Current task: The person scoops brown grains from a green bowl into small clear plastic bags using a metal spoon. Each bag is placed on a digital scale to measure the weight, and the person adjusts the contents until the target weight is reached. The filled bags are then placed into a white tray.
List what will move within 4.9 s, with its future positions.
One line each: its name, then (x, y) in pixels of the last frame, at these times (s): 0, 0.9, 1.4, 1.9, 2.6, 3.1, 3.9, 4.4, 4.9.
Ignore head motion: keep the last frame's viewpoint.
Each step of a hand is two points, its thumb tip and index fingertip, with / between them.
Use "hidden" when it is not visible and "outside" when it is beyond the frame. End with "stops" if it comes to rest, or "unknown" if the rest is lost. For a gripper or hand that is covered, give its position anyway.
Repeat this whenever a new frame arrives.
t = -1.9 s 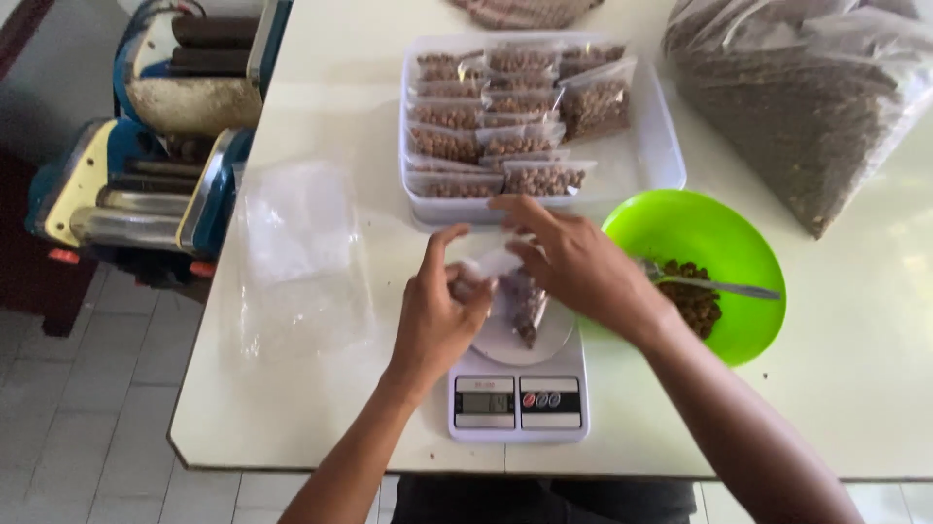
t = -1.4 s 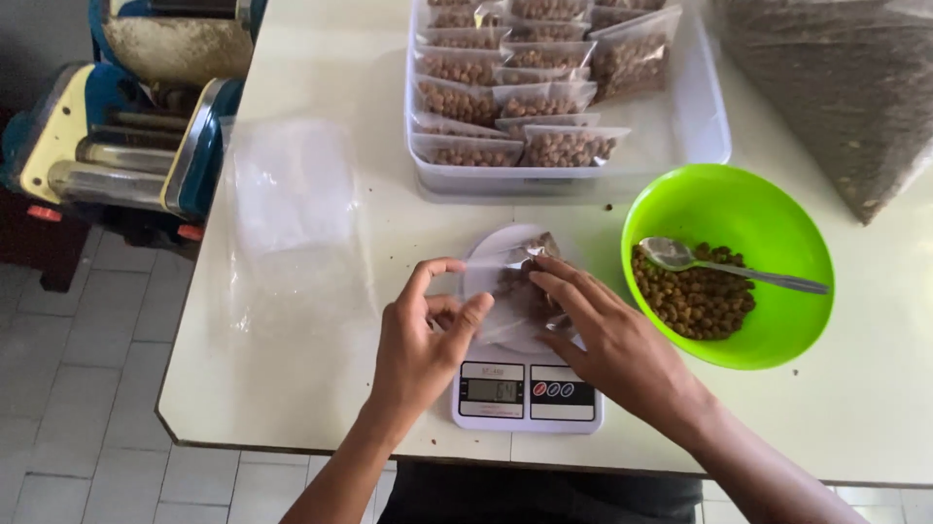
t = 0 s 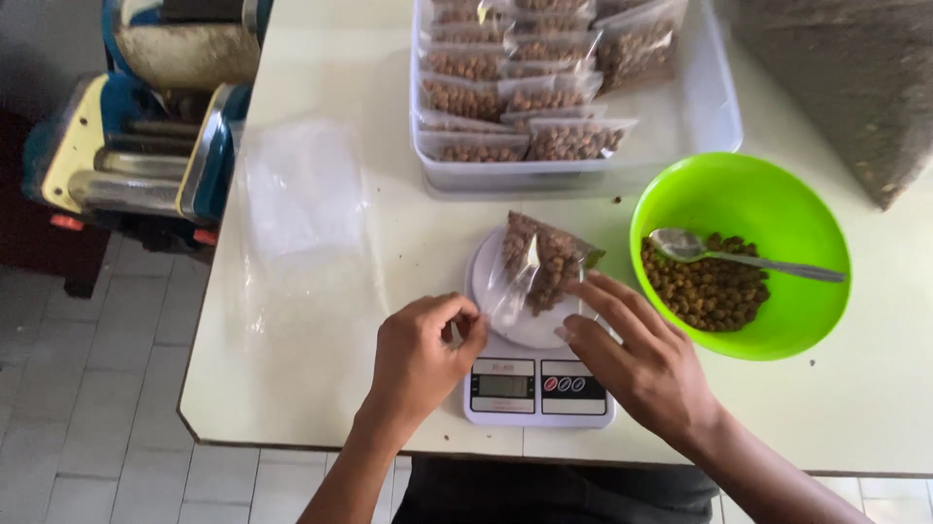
metal spoon: (741, 259) (741, 259) (741, 259) (741, 259) (741, 259) (741, 259) (732, 227) (753, 250) (792, 258)
left hand: (484, 318)/(473, 334) (501, 337)/(477, 317) (497, 339)/(481, 319) (383, 306)/(371, 344) (411, 325)/(399, 350) (416, 323)/(398, 352) (418, 317)/(397, 348) (423, 319)/(400, 351) (413, 328)/(392, 358)
right hand: (573, 338)/(569, 326) (576, 347)/(582, 337) (572, 322)/(578, 278) (909, 239)/(913, 218) outside/(894, 266) (886, 276)/(872, 269) (760, 231)/(744, 227) (758, 254)/(765, 246) (803, 265)/(825, 267)

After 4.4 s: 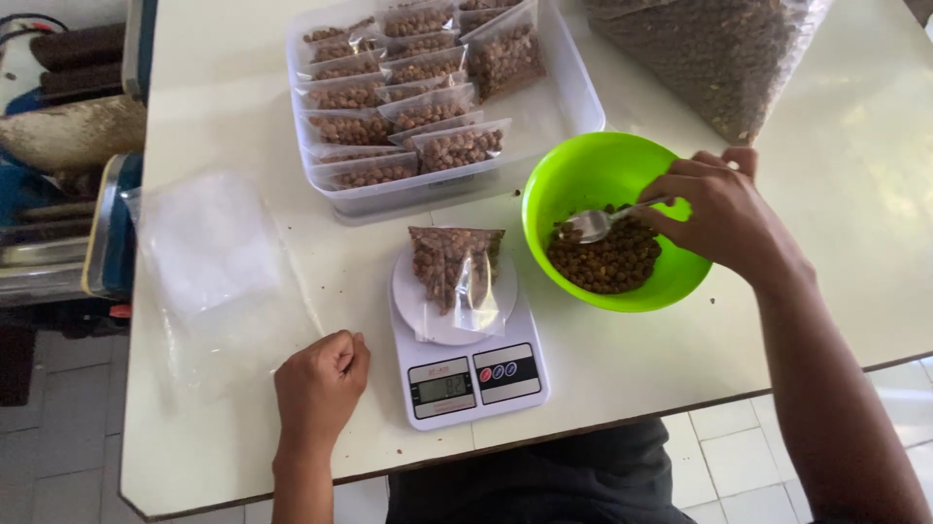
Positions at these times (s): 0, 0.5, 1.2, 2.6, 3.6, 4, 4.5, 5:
small clear plastic bag of brown grains: (456, 277) (456, 277) (456, 277) (467, 292) (464, 283) (458, 285) (473, 287) (473, 288)
metal spoon: (628, 213) (663, 211) (643, 237) (566, 325) (561, 278) (567, 296) (582, 271) (538, 257)
left hand: (352, 341)/(332, 377) (344, 352)/(325, 385) (410, 365)/(379, 364) (440, 284)/(417, 324) (435, 250)/(450, 270) (421, 243)/(433, 285) (419, 266)/(391, 301) (433, 290)/(408, 322)
right hand: (635, 215)/(641, 207) (674, 217)/(692, 215) (650, 242)/(671, 245) (573, 323)/(598, 333) (573, 276)/(601, 284) (580, 290)/(608, 300) (597, 273)/(622, 271) (538, 252)/(584, 259)

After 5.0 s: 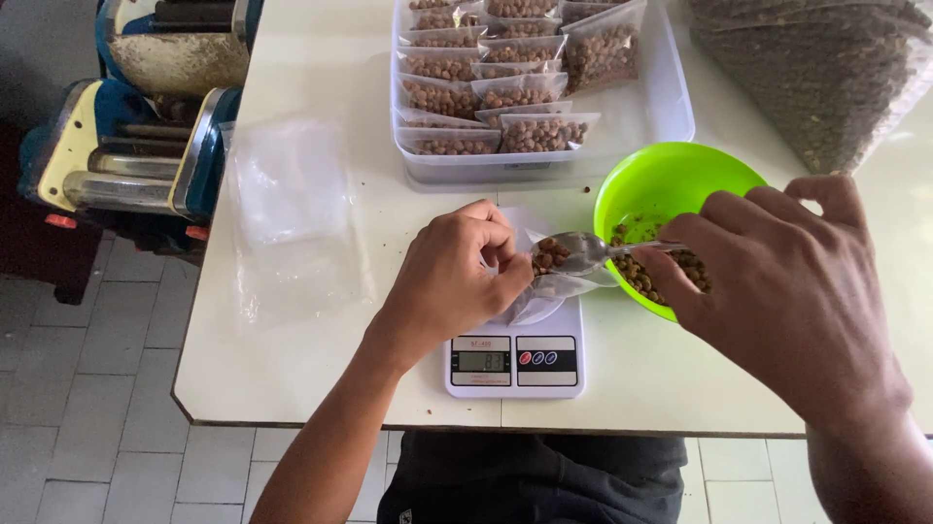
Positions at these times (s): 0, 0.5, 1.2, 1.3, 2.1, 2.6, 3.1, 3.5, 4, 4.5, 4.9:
small clear plastic bag of brown grains: (545, 271) (538, 272) (519, 254) (514, 250) (505, 229) (515, 233) (513, 222) (521, 218) (536, 239) (543, 222) (540, 227)
metal spoon: (630, 249) (585, 261) (560, 225) (548, 219) (743, 192) (734, 201) (698, 227) (703, 218) (721, 219) (737, 217) (728, 209)
left hand: (519, 262)/(490, 287) (517, 255)/(488, 281) (499, 215)/(477, 249) (513, 251)/(480, 216) (536, 259)/(491, 178) (523, 238)/(484, 171) (505, 229)/(473, 186) (499, 223)/(497, 229) (526, 219)/(527, 233) (524, 237)/(532, 248) (527, 252)/(534, 257)
right hand: (634, 244)/(679, 259) (620, 242)/(633, 269) (594, 201)/(600, 232) (573, 197)/(588, 226) (769, 195)/(772, 195) (754, 198)/(750, 207) (703, 224)/(706, 220) (707, 220)/(731, 216) (722, 222)/(751, 218) (742, 218)/(774, 214) (728, 207)/(772, 204)

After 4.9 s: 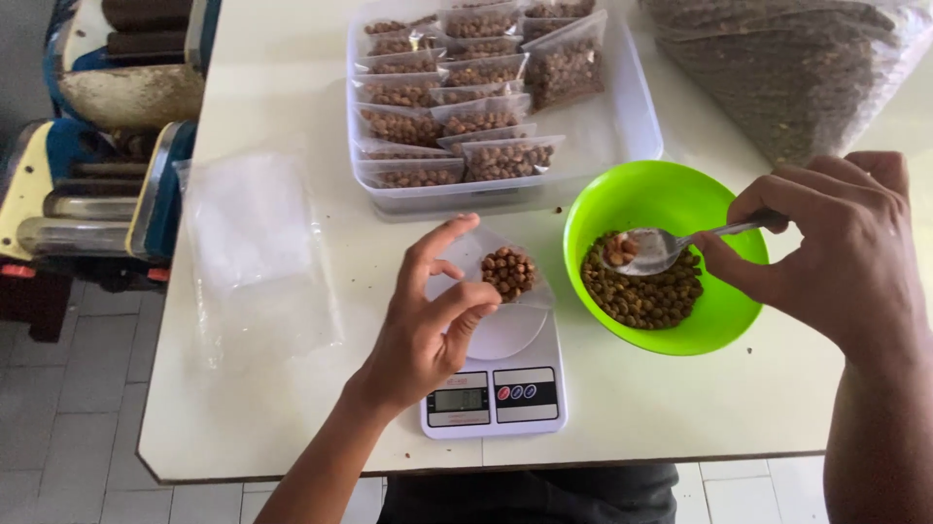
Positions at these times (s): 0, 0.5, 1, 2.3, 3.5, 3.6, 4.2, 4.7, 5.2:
small clear plastic bag of brown grains: (501, 272) (499, 273) (472, 285) (490, 290) (494, 292) (494, 292) (488, 289) stops
metal spoon: (697, 237) (558, 238) (654, 201) (701, 237) (658, 248) (597, 260) (555, 255) (644, 221) (758, 228)
left hand: (488, 302)/(497, 304) (486, 296)/(490, 300) (429, 257)/(432, 259) (473, 355)/(472, 337) (474, 349)/(438, 283) (473, 348)/(436, 280) (476, 351)/(435, 281) (422, 324)/(420, 315) (342, 319)/(347, 319)
right hand: (696, 235)/(740, 231) (559, 213)/(584, 232) (645, 195)/(694, 206) (704, 232)/(730, 234) (684, 244)/(682, 247) (635, 257)/(640, 260) (581, 247)/(584, 261) (673, 217)/(671, 217) (780, 190)/(774, 216)

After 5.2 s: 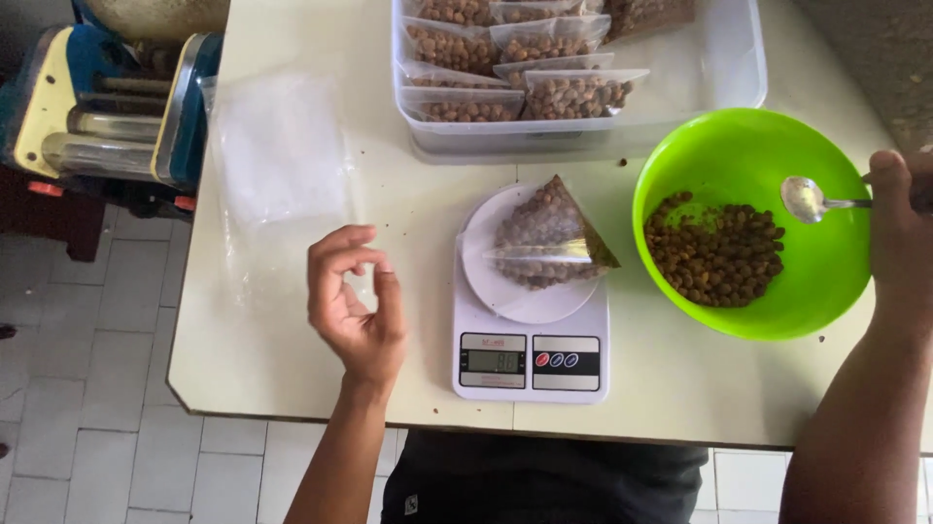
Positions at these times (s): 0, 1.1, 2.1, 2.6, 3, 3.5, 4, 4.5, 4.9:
small clear plastic bag of brown grains: (544, 243) (544, 243) (537, 262) (530, 237) (529, 233) (543, 247) (545, 251) (534, 258) (544, 257)
metal spoon: (850, 202) (853, 172) (746, 222) (763, 217) (780, 211) (805, 200) (709, 207) (671, 234) (657, 228)
left hand: (376, 268)/(383, 268) (444, 256)/(445, 218) (498, 223)/(486, 238) (519, 173)/(528, 220) (482, 177)/(511, 185) (508, 213)/(487, 261) (516, 204)/(509, 249) (517, 229)/(490, 259) (523, 240)/(492, 277)
right hand: (889, 159)/(873, 189) (878, 175)/(894, 179) (767, 219)/(780, 208) (779, 219)/(801, 212) (802, 215)/(823, 211) (827, 198)/(855, 199) (735, 205)/(761, 194) (699, 229)/(739, 233) (691, 211)/(746, 235)

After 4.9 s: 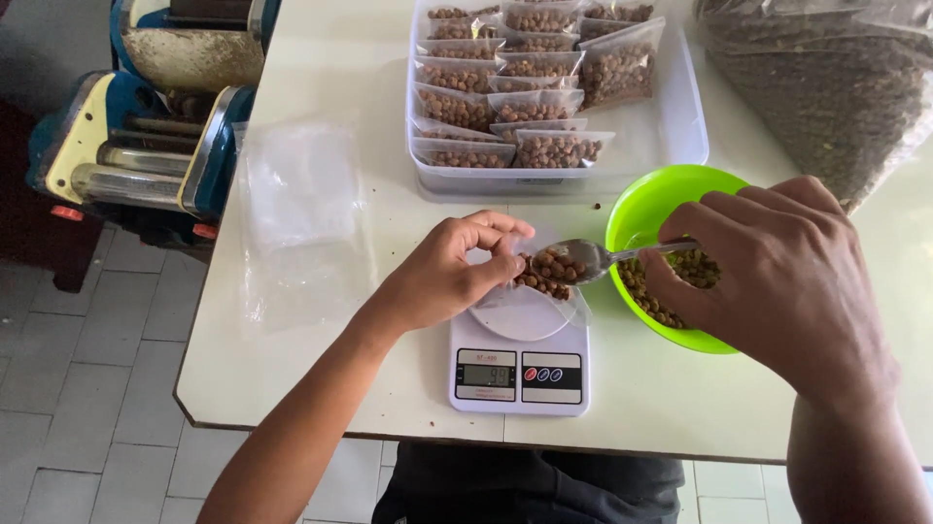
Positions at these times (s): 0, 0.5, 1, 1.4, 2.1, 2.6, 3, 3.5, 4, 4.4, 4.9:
small clear plastic bag of brown grains: (536, 278) (549, 282) (532, 280) (524, 267) (526, 268) (521, 266) (548, 267) (570, 278) (572, 279) (518, 248) (524, 263)
metal spoon: (627, 255) (626, 245) (644, 211) (739, 233) (694, 257) (714, 251) (745, 252) (699, 233) (639, 227) (727, 210) (725, 259)
left hand: (521, 262)/(495, 293) (530, 253)/(518, 291) (511, 237)/(520, 266) (484, 229)/(478, 254) (489, 225)/(472, 239) (508, 264)/(492, 240) (537, 271)/(530, 273) (574, 286)/(570, 290) (563, 276)/(564, 283) (488, 213)/(490, 223) (510, 287)/(510, 294)
right hand: (651, 241)/(694, 260) (642, 228)/(683, 248) (679, 198)/(696, 217) (761, 230)/(769, 234) (711, 259)/(715, 253) (719, 259)/(743, 250) (749, 259)/(783, 254) (695, 241)/(742, 229) (636, 203)/(678, 222) (720, 211)/(763, 217) (738, 260)/(756, 261)

